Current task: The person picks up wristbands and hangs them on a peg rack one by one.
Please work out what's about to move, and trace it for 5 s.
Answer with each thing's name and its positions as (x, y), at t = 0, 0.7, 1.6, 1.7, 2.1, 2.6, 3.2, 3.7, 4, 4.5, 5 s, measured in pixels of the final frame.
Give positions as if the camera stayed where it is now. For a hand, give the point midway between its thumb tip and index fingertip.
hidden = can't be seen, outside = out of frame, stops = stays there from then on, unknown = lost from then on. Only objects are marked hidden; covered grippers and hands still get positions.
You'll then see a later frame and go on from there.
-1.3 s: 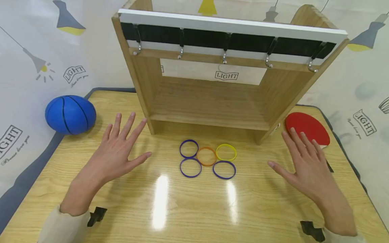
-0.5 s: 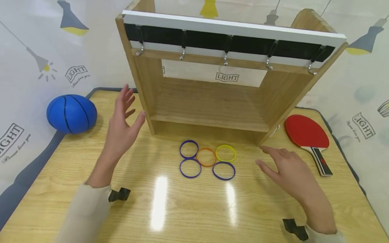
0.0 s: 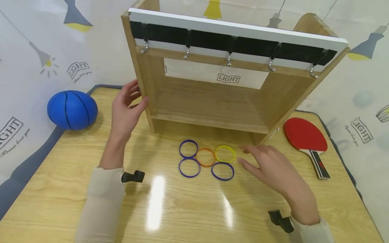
blue wristband: (190, 167) (190, 167) (190, 167) (189, 168) (188, 166) (188, 162) (187, 163) (187, 164) (177, 152) (155, 92) (148, 62)
right hand: (238, 154) (217, 151) (197, 171) (198, 170) (197, 169) (192, 163) (191, 159) (191, 160) (184, 148) (171, 91) (167, 64)

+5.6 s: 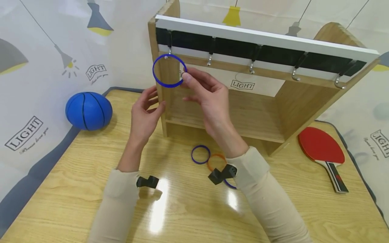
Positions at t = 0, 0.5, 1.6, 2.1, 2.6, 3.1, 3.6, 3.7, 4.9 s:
blue wristband: (201, 155) (201, 155) (201, 155) (200, 155) (199, 159) (199, 157) (199, 155) (199, 155) (196, 112)
right hand: (188, 76) (207, 102) (205, 158) (205, 163) (204, 165) (204, 160) (202, 156) (203, 155) (216, 111)

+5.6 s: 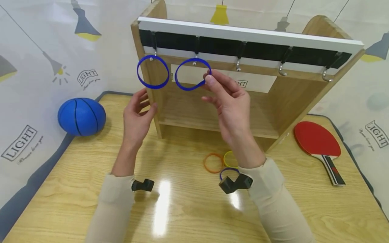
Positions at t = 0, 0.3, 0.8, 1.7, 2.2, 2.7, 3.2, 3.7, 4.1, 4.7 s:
orange wristband: (213, 163) (213, 163) (213, 163) (213, 163) (215, 163) (215, 163) (214, 164) (211, 167) (211, 172) (214, 168)
right hand: (210, 78) (210, 80) (215, 104) (222, 149) (218, 156) (218, 156) (218, 156) (212, 159) (213, 166) (214, 163)

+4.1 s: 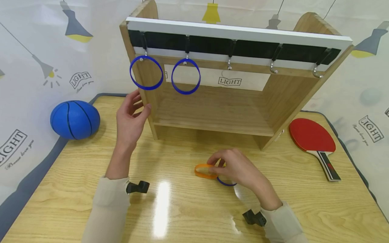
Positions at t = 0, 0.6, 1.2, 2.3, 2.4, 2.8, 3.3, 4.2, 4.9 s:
orange wristband: (206, 171) (209, 168) (208, 134) (225, 78) stops
right hand: (208, 166) (209, 162) (220, 128) (242, 81) (242, 81) (240, 84) (243, 100) (236, 145) (239, 152)

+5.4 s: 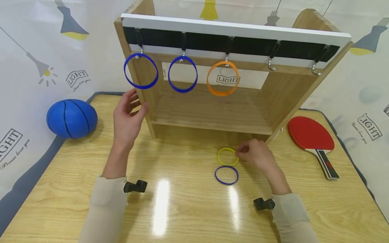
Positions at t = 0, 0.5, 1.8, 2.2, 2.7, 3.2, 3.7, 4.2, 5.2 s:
yellow wristband: (228, 157) (226, 156) (232, 137) (266, 85) (270, 78) (267, 82) (264, 81) stops
right hand: (235, 151) (233, 150) (243, 133) (280, 89) (283, 85) (279, 89) (269, 112) (249, 140) (232, 165)

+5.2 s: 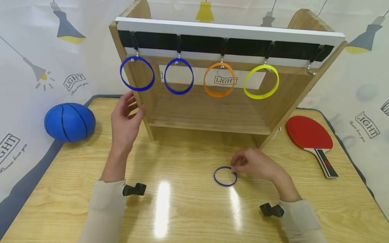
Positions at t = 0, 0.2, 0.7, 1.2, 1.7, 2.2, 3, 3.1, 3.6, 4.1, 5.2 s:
blue wristband: (226, 176) (226, 176) (225, 176) (225, 176) (223, 177) (226, 176) (240, 151) (247, 144) (314, 82) (308, 81) (302, 85)
right hand: (231, 166) (230, 167) (231, 168) (231, 168) (227, 167) (230, 167) (254, 145) (262, 139) (328, 86) (322, 84) (293, 117)

